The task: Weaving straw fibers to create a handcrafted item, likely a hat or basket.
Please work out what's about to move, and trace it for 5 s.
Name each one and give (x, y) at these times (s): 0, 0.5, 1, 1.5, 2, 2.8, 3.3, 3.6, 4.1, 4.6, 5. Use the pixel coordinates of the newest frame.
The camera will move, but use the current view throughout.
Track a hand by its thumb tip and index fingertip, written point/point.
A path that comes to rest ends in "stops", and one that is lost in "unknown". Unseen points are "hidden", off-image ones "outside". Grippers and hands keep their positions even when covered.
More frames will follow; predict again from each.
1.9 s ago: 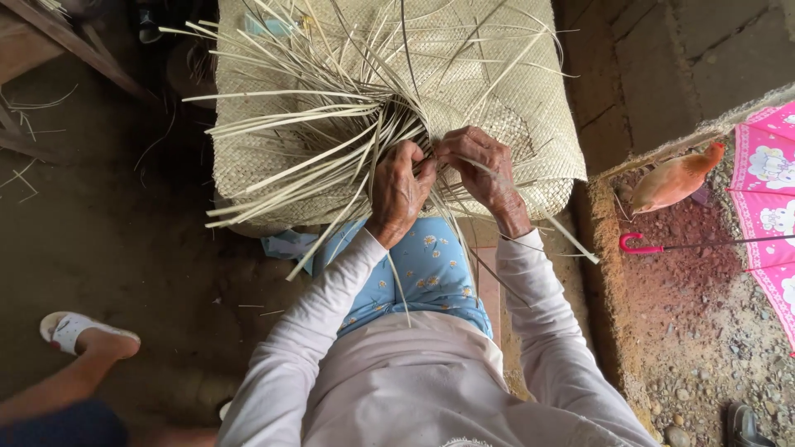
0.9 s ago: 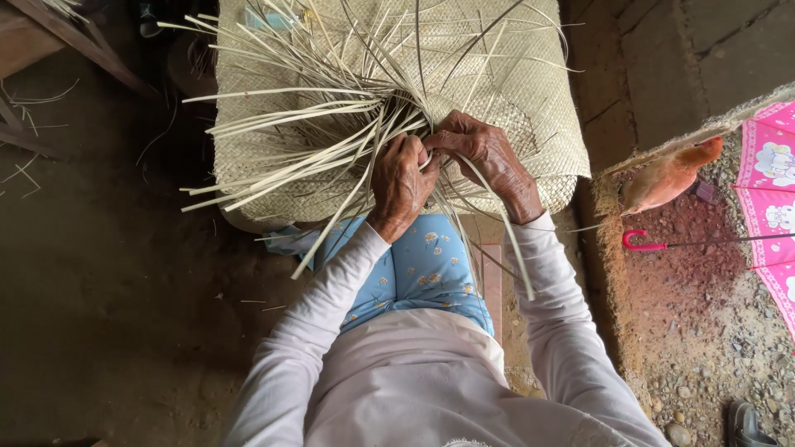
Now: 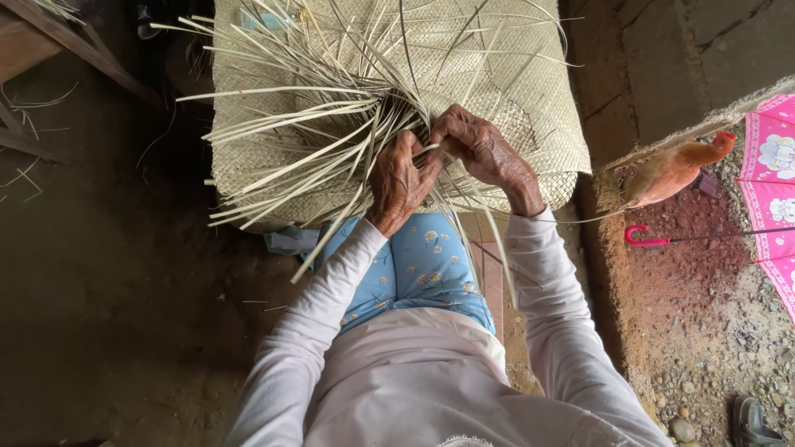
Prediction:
partly woven straw piece with loose strands: (416, 112) (415, 114) (414, 114) (417, 112) (412, 113) (415, 121) (418, 121) (416, 118) (427, 129) (421, 127) (425, 117)
left hand: (437, 154)/(417, 154) (432, 148)/(421, 162) (428, 143)/(419, 150) (417, 151)/(425, 144) (420, 153)/(425, 138) (412, 178)/(411, 145) (426, 148)/(409, 150) (418, 136)/(409, 147) (429, 178)/(415, 160) (424, 172)/(416, 158) (426, 172)/(422, 173)
right hand: (433, 144)/(432, 143) (483, 165)/(476, 157) (463, 142)/(454, 136) (437, 136)/(432, 129) (440, 124)/(436, 126) (430, 215)/(441, 188) (508, 167)/(460, 176) (448, 177)/(443, 160) (487, 305)/(457, 328) (432, 236)/(432, 269) (437, 162)/(430, 160)

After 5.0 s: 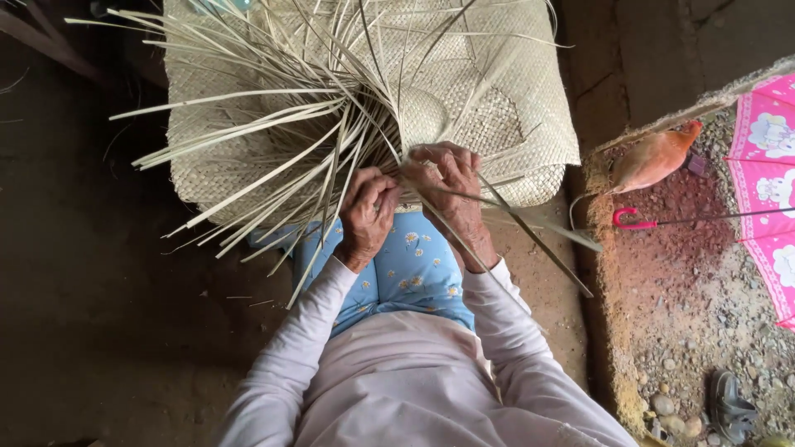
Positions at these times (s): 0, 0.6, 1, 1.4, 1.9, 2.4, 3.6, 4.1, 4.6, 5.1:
partly woven straw piece with loose strands: (395, 122) (379, 109) (386, 113) (386, 118) (384, 122) (379, 119) (377, 117) (384, 120) stops
left hand: (399, 181)/(395, 183) (398, 177)/(392, 177) (391, 176)/(386, 179) (387, 174)/(388, 182) (388, 178)/(386, 179) (385, 174)/(381, 176) (399, 181)/(393, 173) (381, 181)/(382, 177) (385, 170)/(389, 171) (389, 176)/(397, 176)
right hand: (410, 172)/(403, 169) (369, 143)/(382, 126) (406, 160)/(412, 151) (395, 174)/(402, 175) (397, 176)/(401, 177) (391, 167)/(410, 153) (357, 129)/(376, 114) (390, 168)/(396, 164) (396, 175)/(402, 171) (398, 173)/(394, 167)

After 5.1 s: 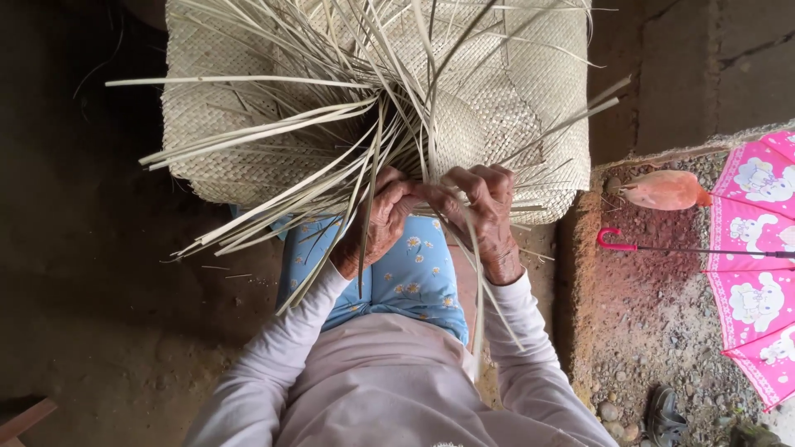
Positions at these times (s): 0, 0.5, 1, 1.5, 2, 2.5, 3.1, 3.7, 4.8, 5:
partly woven straw piece with loose strands: (427, 137) (425, 138) (427, 133) (436, 138) (437, 141) (438, 150) (435, 149) (437, 153) (435, 144) (434, 142)
left hand: (418, 195)/(426, 195) (425, 198)/(423, 192) (414, 187)/(421, 190) (428, 193)/(414, 190) (439, 199)/(436, 189) (437, 198)/(432, 190) (431, 188)/(428, 181) (438, 196)/(430, 197) (434, 190)/(436, 187) (438, 186)/(435, 186)
right hand: (428, 194)/(425, 188) (432, 180)/(446, 184) (434, 179)/(447, 184) (441, 186)/(452, 185) (434, 208)/(436, 209) (441, 198)/(456, 191) (440, 187)/(452, 182) (440, 209)/(443, 191) (434, 145)/(442, 143) (449, 156)/(450, 158)

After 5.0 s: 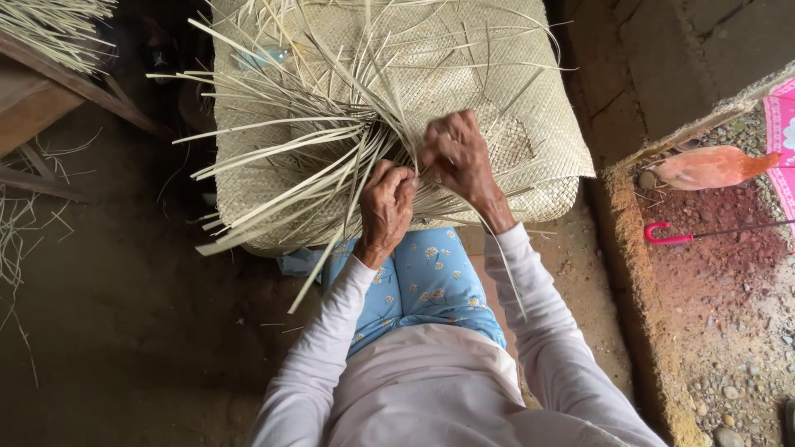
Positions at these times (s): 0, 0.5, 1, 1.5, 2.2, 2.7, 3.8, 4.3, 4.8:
left hand: (415, 175)/(413, 176) (422, 183)/(410, 169) (415, 169)/(409, 163) (416, 169)/(414, 167) (419, 166)/(407, 157) (417, 162)/(419, 158) (413, 158)/(409, 151) (417, 157)/(414, 154) (416, 151)/(405, 146)
right hand: (421, 151)/(423, 153) (421, 171)/(429, 165) (418, 147)/(428, 143) (424, 154)/(427, 160) (428, 148)/(443, 152) (429, 148)/(431, 156) (425, 141)/(427, 133) (421, 150)/(419, 149) (420, 138)/(433, 135)

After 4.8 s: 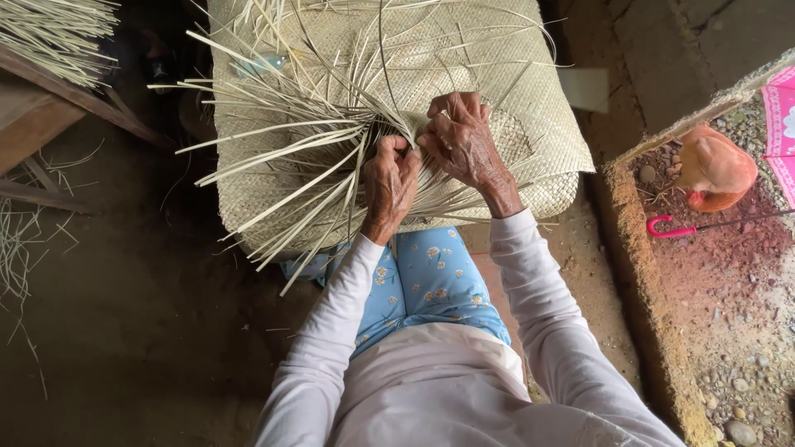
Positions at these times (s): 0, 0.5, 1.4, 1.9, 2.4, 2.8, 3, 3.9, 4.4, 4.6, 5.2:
partly woven straw piece with loose strands: (407, 137) (406, 135) (404, 133) (404, 131) (403, 133) (404, 132) (406, 132) (402, 132) (401, 130) (400, 130) (394, 149)
left hand: (416, 153)/(404, 148) (413, 151)/(414, 145) (410, 147)/(406, 140) (418, 153)/(408, 145) (408, 138)/(400, 137) (411, 143)/(412, 139) (414, 145)/(414, 139) (417, 145)/(408, 139) (418, 147)/(396, 132) (416, 139)/(396, 132) (415, 134)/(401, 113)
right hand: (419, 140)/(432, 136) (420, 146)/(422, 149) (412, 132)/(416, 130) (412, 139)/(411, 127) (415, 127)/(421, 121) (417, 129)/(417, 122) (418, 132)/(420, 128) (413, 130)/(416, 125) (413, 126)/(415, 124) (410, 125)/(419, 121) (418, 259)/(410, 251)

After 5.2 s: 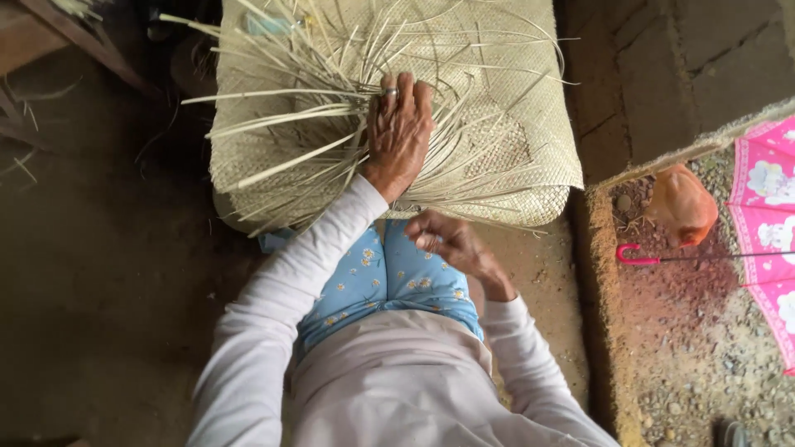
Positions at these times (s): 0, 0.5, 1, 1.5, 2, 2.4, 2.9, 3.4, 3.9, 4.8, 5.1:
partly woven straw piece with loose strands: (407, 129) (400, 142) (411, 141) (458, 25) (425, 114) (408, 139) (408, 140) (409, 150) (404, 145) stops
left hand: (431, 118)/(422, 93) (436, 121)/(386, 131) (428, 119)/(398, 150) (468, 87)/outside (427, 183)/(417, 101) (415, 191)/(402, 136) (414, 186)/(395, 170) (410, 184)/(405, 185) (410, 183)/(412, 187) (412, 187)/(409, 185) (403, 181)/(404, 181)
right hand: (416, 243)/(407, 234) (459, 186)/(463, 173) (459, 157)/(453, 166) (485, 112)/(536, 72) (444, 174)/(495, 135) (432, 193)/(461, 164) (505, 205)/(512, 194) (441, 196)/(433, 193) (408, 157)/(406, 155) (407, 176)/(424, 176) (408, 175)/(423, 177)

